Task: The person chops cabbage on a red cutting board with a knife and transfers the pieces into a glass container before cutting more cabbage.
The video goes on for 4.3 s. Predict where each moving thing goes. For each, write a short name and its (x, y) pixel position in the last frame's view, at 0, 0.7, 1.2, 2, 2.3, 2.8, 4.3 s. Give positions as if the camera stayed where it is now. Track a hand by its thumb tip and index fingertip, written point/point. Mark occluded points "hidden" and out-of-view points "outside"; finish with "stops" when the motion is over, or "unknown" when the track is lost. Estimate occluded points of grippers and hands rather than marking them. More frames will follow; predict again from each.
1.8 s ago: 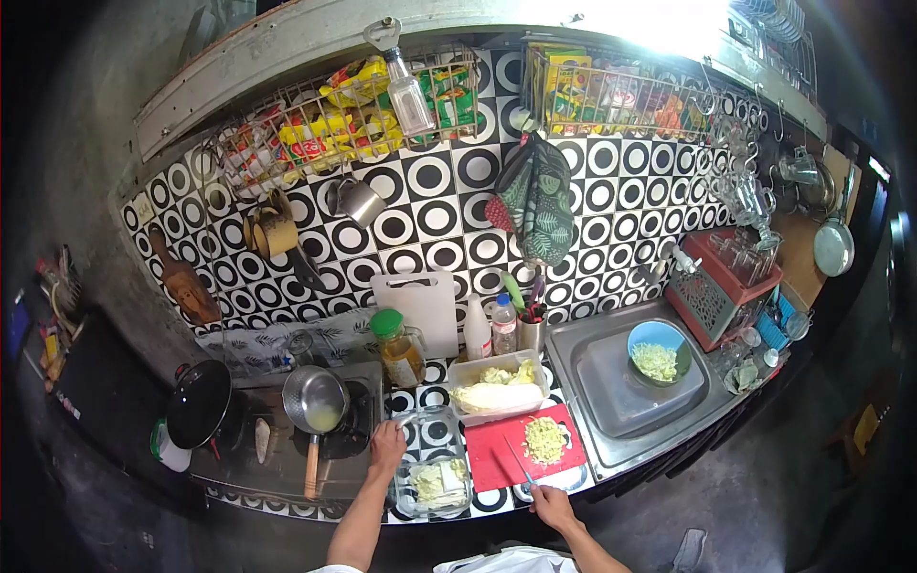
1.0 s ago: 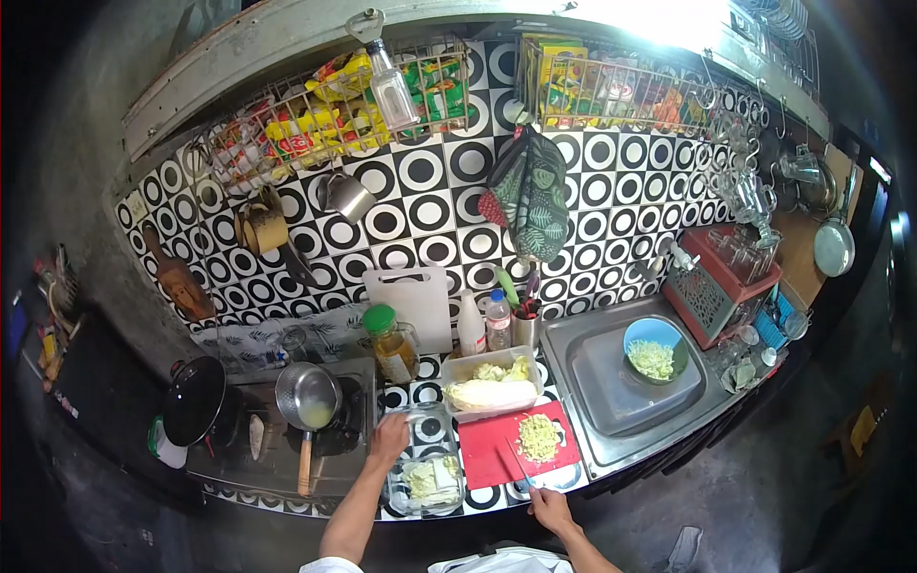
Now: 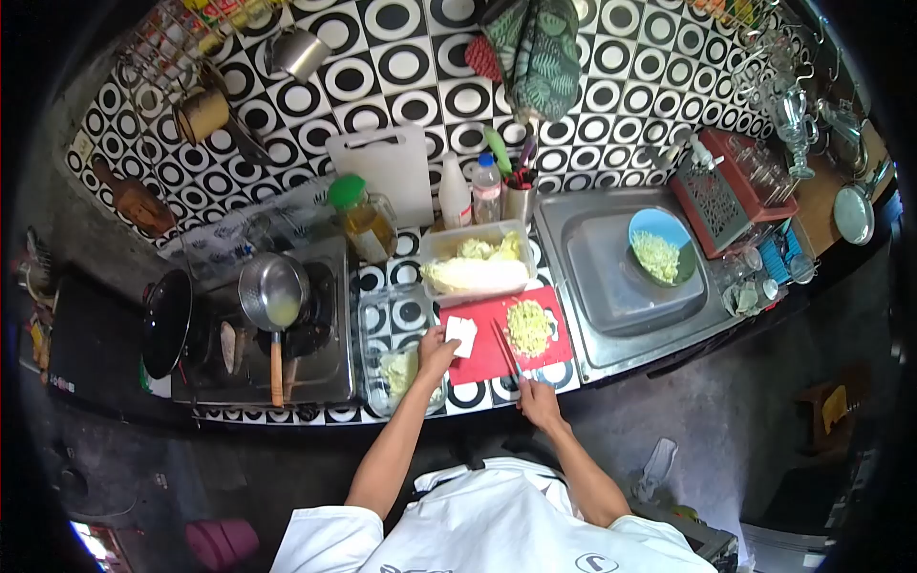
knife with blue handle: (510, 358) (503, 359) (486, 363) (519, 375) (507, 375) (523, 380) (511, 382)
square white cabbage stem piece: (460, 337) (480, 352) (482, 351) (478, 353) (478, 353) (461, 333) (385, 368)
left hand: (457, 340)/(450, 328) (481, 361)/(461, 343) (477, 360)/(465, 345) (422, 351)/(414, 346) (441, 355)/(434, 346) (457, 339)/(441, 320) (426, 373)/(413, 377)
right hand: (521, 378)/(520, 394) (516, 384)/(508, 399) (501, 384)/(505, 396) (532, 403)/(525, 415) (519, 398)/(520, 416) (531, 406)/(527, 415) (524, 408)/(521, 419)

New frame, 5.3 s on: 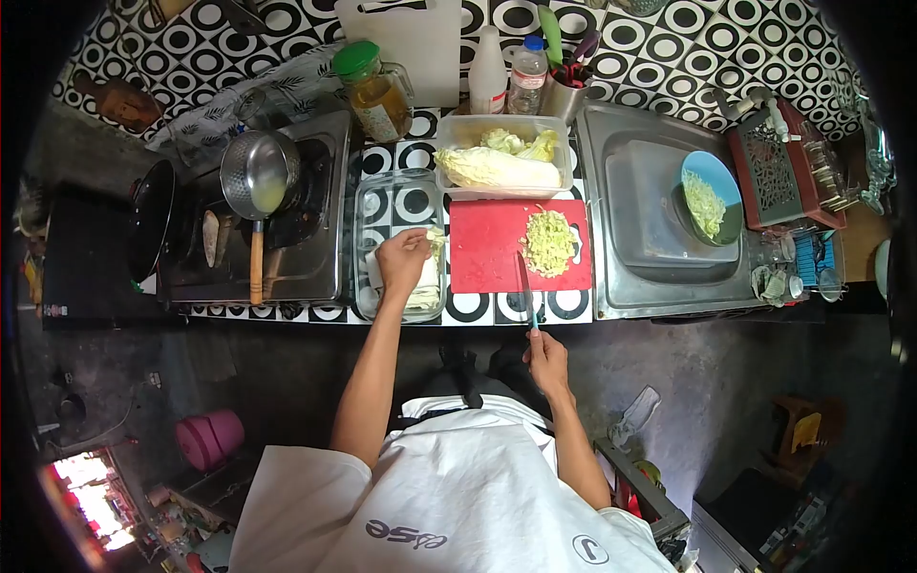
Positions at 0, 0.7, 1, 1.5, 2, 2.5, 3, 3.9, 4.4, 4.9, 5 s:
small yellow-green cabbage leaf bits: (434, 239) (496, 246) (494, 248) (495, 249) (496, 247) (496, 248) (497, 247) (497, 246) (500, 242) (484, 233) (482, 231)
left hand: (426, 239)/(424, 231) (498, 275)/(499, 252) (499, 274)/(501, 267) (501, 271)/(508, 268) (507, 270)/(507, 266) (505, 272)/(507, 266) (512, 269)/(512, 263) (511, 269)/(510, 264) (502, 244)/(502, 233) (493, 237)/(491, 227) (487, 231)/(480, 220)

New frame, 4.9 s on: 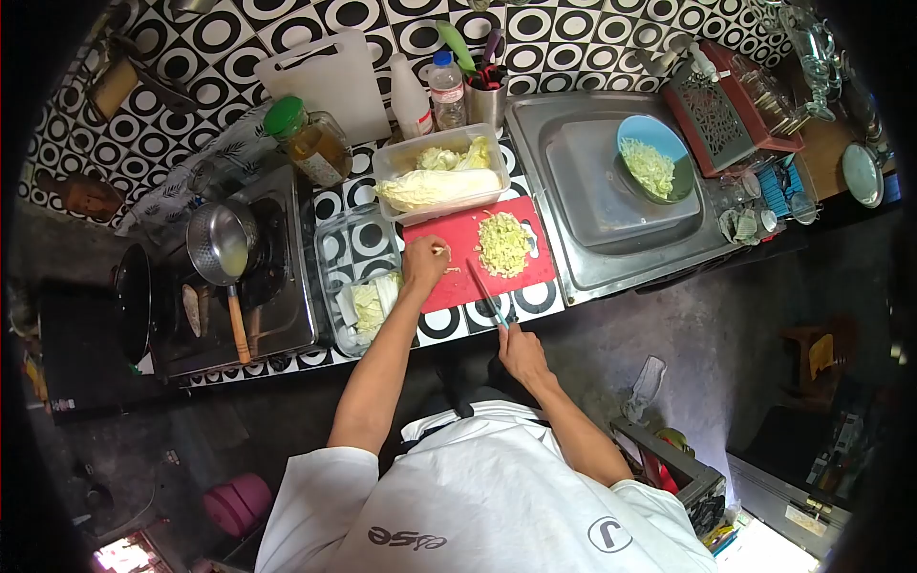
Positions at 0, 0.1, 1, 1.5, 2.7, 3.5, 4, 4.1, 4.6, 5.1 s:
knife with blue handle: (486, 295) (483, 297) (491, 292) (479, 295) (479, 288) (477, 284) (477, 275) (482, 287) (478, 273) (482, 279)
small yellow-green cabbage leaf bits: (438, 251) (436, 249) (467, 283) (469, 290) (472, 286) (470, 283) stops
left hand: (448, 252)/(444, 243) (440, 248)/(432, 238) (473, 286)/(468, 270) stops
right hand: (503, 327)/(512, 336) (499, 330)/(508, 338) (504, 318)/(510, 334) (491, 325)/(503, 336) (489, 318)/(500, 329) (485, 314)/(495, 326) (488, 305)/(498, 319) (488, 315)/(499, 328) (486, 303)/(498, 314) (490, 311)/(501, 323)

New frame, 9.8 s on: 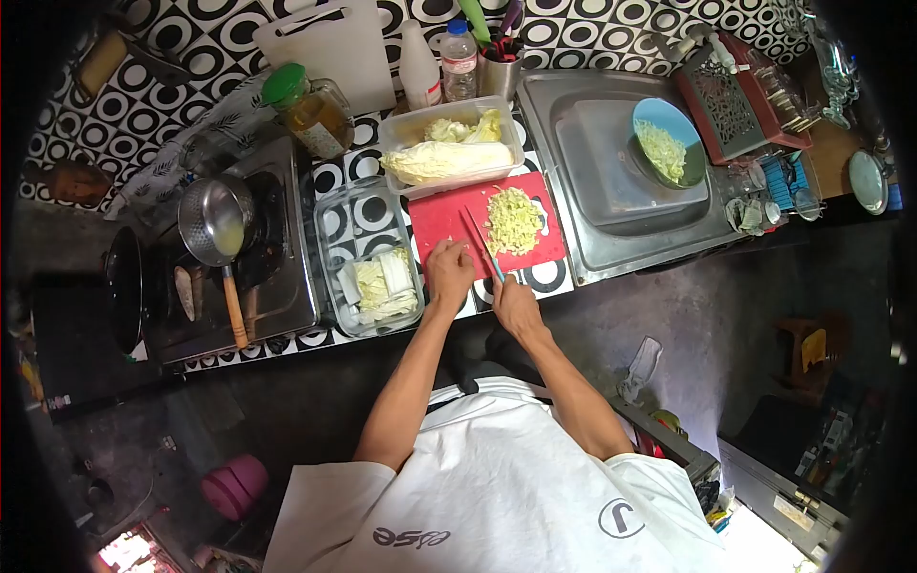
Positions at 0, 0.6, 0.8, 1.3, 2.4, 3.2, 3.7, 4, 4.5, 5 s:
knife with blue handle: (486, 248) (481, 254) (481, 255) (478, 253) (477, 262) (475, 258) (474, 262) (471, 259) (472, 262) (470, 247)
left hand: (464, 255)/(465, 240) (466, 257)/(464, 241) (470, 255)/(469, 249) (470, 258)/(470, 253) (468, 254)/(464, 251) (465, 263)/(462, 261) (468, 261)/(465, 257) (466, 262)/(465, 256) (467, 269)/(467, 263) (465, 257)/(466, 253)
right hand: (495, 279)/(507, 291) (489, 285)/(500, 296) (490, 285)/(499, 298) (487, 284)/(499, 296) (483, 293)/(496, 306) (486, 292)/(499, 303) (485, 294)/(496, 307) (484, 288)/(498, 298) (484, 293)/(494, 306) (485, 276)/(497, 289)

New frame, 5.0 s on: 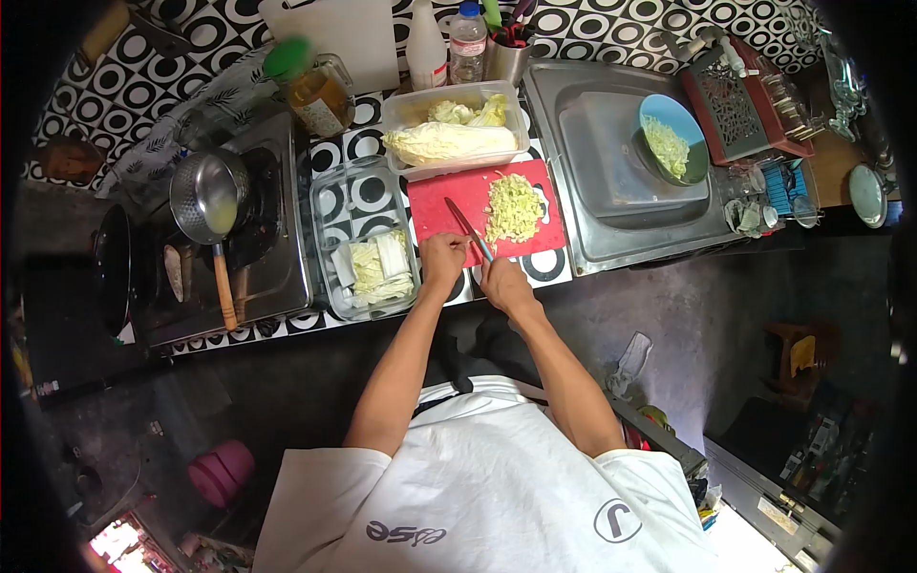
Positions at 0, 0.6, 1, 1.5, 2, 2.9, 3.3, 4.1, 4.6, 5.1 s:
knife with blue handle: (470, 232) (467, 229) (472, 237) (472, 241) (476, 239) (471, 240) (476, 237) (515, 215) (529, 217) (571, 210)
left hand: (465, 242)/(465, 238) (463, 245)/(461, 240) (464, 242)/(453, 239) (465, 241)/(456, 236) (466, 242)/(454, 238) (462, 240)/(458, 238) (461, 241)/(456, 238) (504, 241)/(484, 219) (555, 240)/(546, 211) (521, 219)/(500, 197)
right hand: (484, 262)/(495, 276) (481, 259)/(490, 273) (483, 269)/(494, 284) (481, 273)/(493, 286) (484, 272)/(493, 290) (474, 272)/(484, 288) (492, 269)/(505, 278) (544, 238)/(554, 237) (560, 234)/(569, 227) (607, 232)/(611, 228)

